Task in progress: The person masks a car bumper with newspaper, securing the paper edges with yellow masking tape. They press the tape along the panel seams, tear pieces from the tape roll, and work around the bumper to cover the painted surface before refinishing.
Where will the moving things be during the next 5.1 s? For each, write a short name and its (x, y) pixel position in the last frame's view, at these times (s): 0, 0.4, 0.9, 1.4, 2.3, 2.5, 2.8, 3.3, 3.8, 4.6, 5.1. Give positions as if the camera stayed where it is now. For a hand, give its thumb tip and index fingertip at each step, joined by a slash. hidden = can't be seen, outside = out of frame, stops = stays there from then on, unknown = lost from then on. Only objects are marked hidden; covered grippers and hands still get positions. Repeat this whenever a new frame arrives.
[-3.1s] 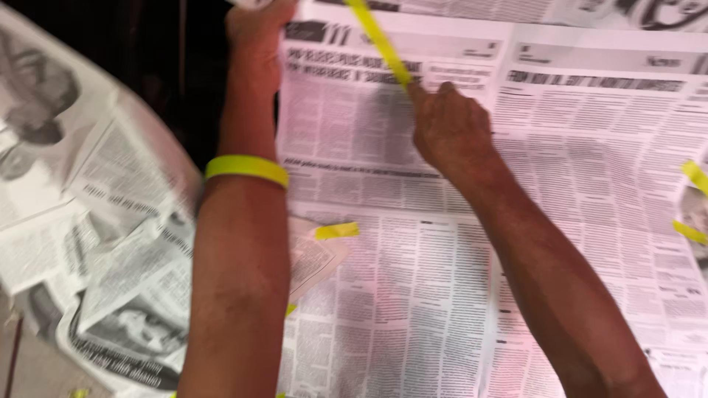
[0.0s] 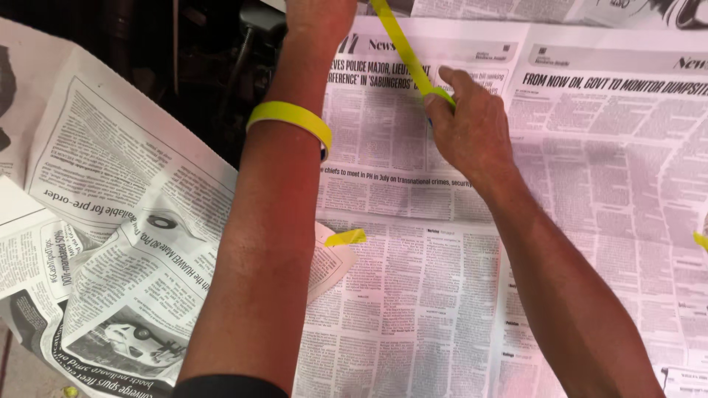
yellow masking tape roll with blue core: (439, 101) (442, 100) (497, 136) (498, 173) (581, 329) (590, 352) (636, 373) outside outside outside outside
curled yellow tape strip: (402, 46) (416, 75) outside outside outside outside (375, 4) stops
right hand: (429, 98)/(443, 72) (434, 91)/(448, 62) (432, 119)/(447, 79) (490, 185)/(516, 109) (562, 349)/(594, 282) (580, 379)/(611, 316) (628, 397)/(669, 342) outside outside outside outside

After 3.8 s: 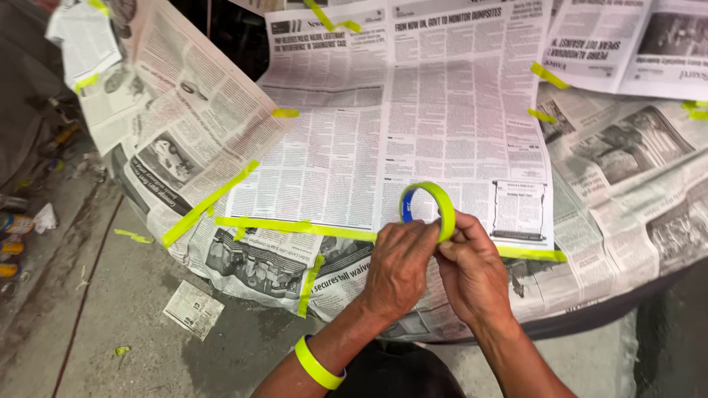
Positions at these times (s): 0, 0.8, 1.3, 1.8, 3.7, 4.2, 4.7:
yellow masking tape roll with blue core: (428, 212) (387, 229) (490, 217) (516, 179) (423, 296) stops
left hand: (427, 248)/(437, 221) (397, 266)/(402, 241) (496, 253)/(495, 233) (543, 211)/(541, 192) (451, 310)/(436, 298) unknown
right hand: (446, 248)/(445, 217) (408, 260)/(408, 239) (516, 241)/(519, 213) (583, 210)/(577, 195) (547, 16)/(545, 15) (511, 29)/(512, 24) (509, 33)/(535, 5)

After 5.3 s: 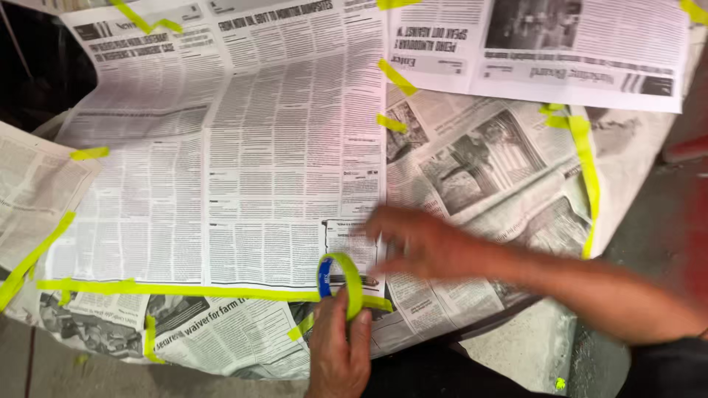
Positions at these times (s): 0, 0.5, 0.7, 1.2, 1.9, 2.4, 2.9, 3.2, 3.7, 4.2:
yellow masking tape roll with blue core: (340, 284) (366, 323) (381, 335) (537, 275) (591, 186) (700, 130) (686, 130) (653, 134) (612, 152) (648, 132)
long yellow tape strip: hidden hidden hidden hidden hidden (574, 106) (566, 118) (589, 116) (501, 104) (564, 99)
left hand: (362, 318)/(347, 292) (386, 351)/(377, 319) (402, 360)/(390, 325) (549, 309)/(538, 272) (547, 172)/(541, 168) (416, 93)/(410, 97) (401, 109)/(398, 106) (503, 116)/(495, 109) (648, 113)/(619, 93) outside/(694, 112)
right hand: (382, 251)/(373, 227) (385, 361)/(397, 356) (411, 387)/(418, 374) (586, 320)/(588, 300) (608, 222)/(610, 206) outside (668, 132)/(656, 121) (641, 138)/(624, 130) (596, 125)/(594, 137) (643, 127)/(628, 113)

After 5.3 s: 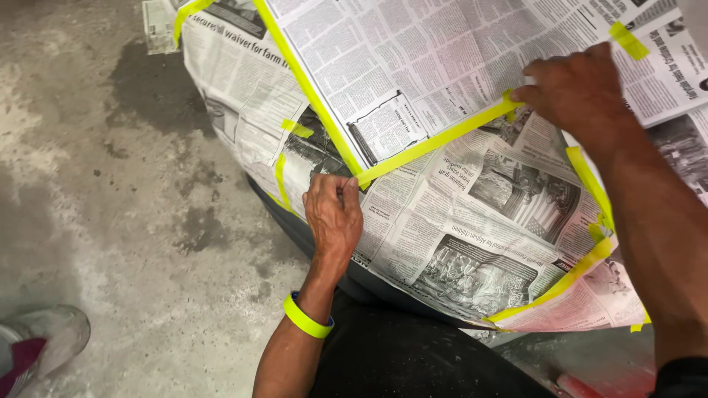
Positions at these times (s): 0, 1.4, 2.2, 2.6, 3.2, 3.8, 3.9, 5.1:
yellow masking tape roll with blue core: (512, 98) hidden hidden (619, 192) (571, 227) (514, 246) (491, 244) (281, 157)
left hand: (355, 181)/(348, 186) (445, 196)/(421, 160) (473, 199)/(442, 158) (515, 156)/(481, 120) (401, 170)/(364, 147) (375, 153)/(352, 128) (404, 208)/(395, 185) (260, 167)/(257, 158)
right hand: (517, 99)/(536, 84) (517, 106)/(516, 101) (575, 110)/(590, 117) (604, 210)/(609, 202) (580, 241)/(580, 224) (525, 255)/(524, 235) (503, 261)/(509, 232) (298, 189)/(286, 166)

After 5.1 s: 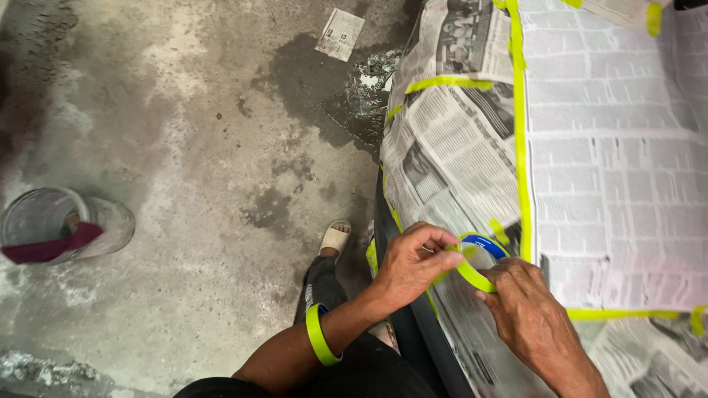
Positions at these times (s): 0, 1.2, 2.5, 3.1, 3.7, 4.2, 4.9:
yellow masking tape roll with blue core: (482, 261) (547, 130) hidden (609, 176) (431, 131) outside (541, 4)
long yellow tape strip: hidden (449, 113) (450, 95) stops
long yellow tape strip: hidden hidden hidden hidden hidden outside (492, 11)
left hand: (456, 257)/(452, 244) (407, 130)/(405, 135) (525, 150)/(528, 109) (527, 145)/(529, 107) (423, 129)/(424, 128) (437, 5)/(437, 9) (456, 25)/(450, 28)
right hand: (481, 296)/(486, 274) (549, 130)/(574, 139) (556, 121)/(562, 128) (619, 154)/(620, 154) (425, 143)/(439, 110) outside (536, 8)/(543, 0)

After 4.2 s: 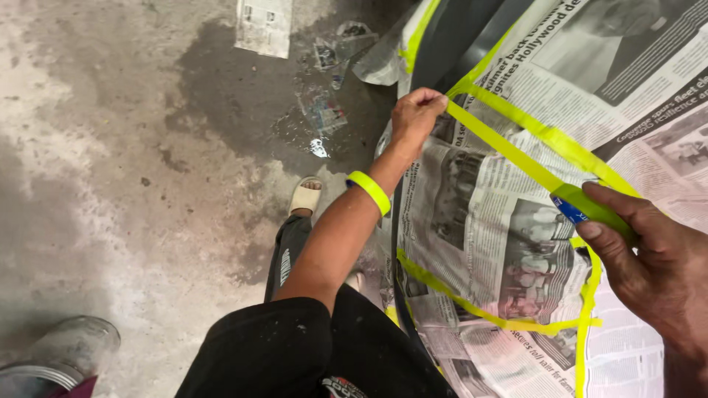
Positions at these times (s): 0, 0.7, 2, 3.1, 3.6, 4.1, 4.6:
yellow masking tape roll with blue core: (592, 214) (616, 209) hidden outside outside outside outside
long yellow tape strip: (500, 144) (541, 159) (582, 164) (620, 203) stops
left hand: (446, 98)/(445, 98) (469, 112)/(457, 105) (530, 216)/(555, 170) (490, 278)/(529, 270) (429, 375)/(457, 391) outside outside
right hand: (585, 227)/(593, 192) (611, 221)/(616, 193) (653, 221)/(646, 229) outside outside outside outside

